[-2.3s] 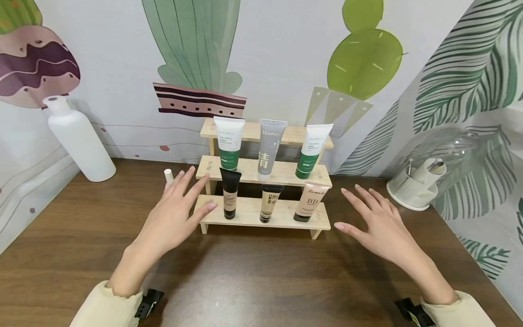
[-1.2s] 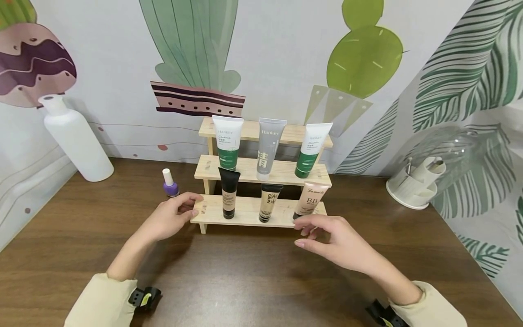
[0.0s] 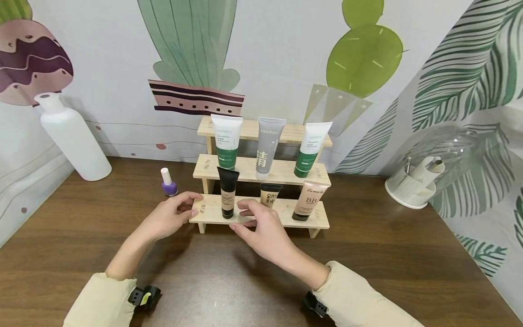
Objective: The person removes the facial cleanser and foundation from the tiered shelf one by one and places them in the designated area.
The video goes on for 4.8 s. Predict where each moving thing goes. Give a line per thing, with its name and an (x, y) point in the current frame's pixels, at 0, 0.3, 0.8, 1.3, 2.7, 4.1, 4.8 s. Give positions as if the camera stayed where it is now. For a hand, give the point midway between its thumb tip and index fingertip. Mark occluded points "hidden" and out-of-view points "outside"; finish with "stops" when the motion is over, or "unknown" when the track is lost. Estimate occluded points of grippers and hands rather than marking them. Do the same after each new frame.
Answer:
slim black and beige foundation tube: (228, 193) (228, 193) (228, 192) (226, 193) (311, 225) (336, 192) (334, 189)
right hand: (235, 216) (232, 209) (229, 204) (228, 205) (313, 238) (339, 197) (338, 193)

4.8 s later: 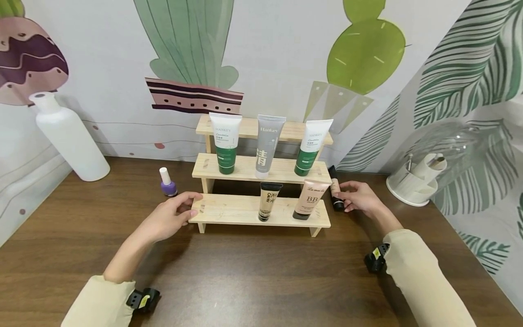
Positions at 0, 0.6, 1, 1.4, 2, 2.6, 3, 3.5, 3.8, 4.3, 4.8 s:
right hand: (339, 192) (340, 194) (342, 194) (349, 196) (355, 200) (344, 216) (318, 227) (283, 225) (273, 219) (269, 214) (268, 212)

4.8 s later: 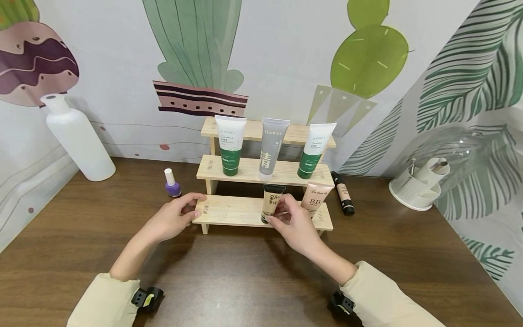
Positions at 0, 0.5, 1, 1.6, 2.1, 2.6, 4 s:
beige foundation tube with bold black lettering: (270, 203) (271, 209) (291, 220) (330, 225) (361, 208) (363, 201) (355, 196)
right hand: (271, 214) (272, 222) (294, 230) (334, 235) (365, 219) (368, 208) (360, 200)

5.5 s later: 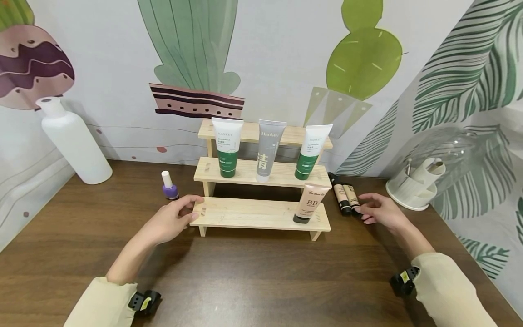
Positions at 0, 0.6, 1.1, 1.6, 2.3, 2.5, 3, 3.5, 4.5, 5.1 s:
pink BB cream tube: (309, 203) (309, 203) (309, 203) (309, 203) (309, 204) (309, 203) (313, 203) (331, 201) (367, 201) (373, 205)
right hand: (360, 203) (360, 207) (337, 213) (316, 218) (310, 213) (310, 212) (315, 214) (335, 215) (372, 211) (379, 213)

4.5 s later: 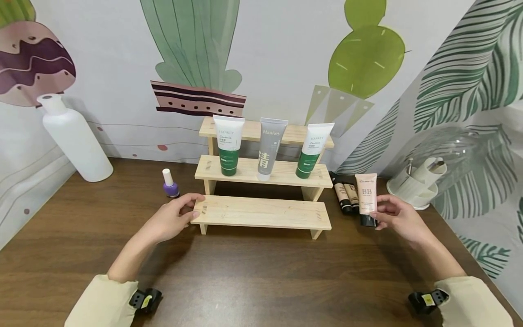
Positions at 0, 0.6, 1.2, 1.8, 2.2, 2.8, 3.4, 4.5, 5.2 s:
right hand: (372, 210) (379, 212) (376, 209) (375, 209) (373, 206) (371, 203) (372, 203) (361, 207) (324, 209)

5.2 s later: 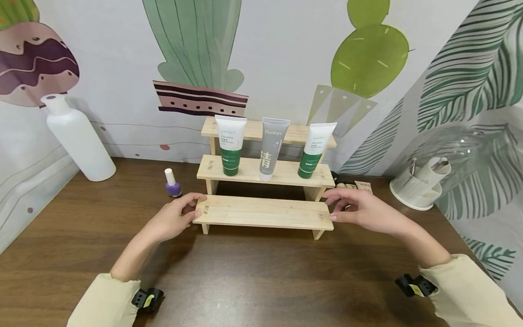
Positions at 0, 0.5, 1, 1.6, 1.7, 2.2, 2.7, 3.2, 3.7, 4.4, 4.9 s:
right hand: (327, 209) (304, 204) (279, 195) (247, 183) (244, 181) (239, 171) (236, 167) (233, 159) (233, 150) (232, 149) (231, 154)

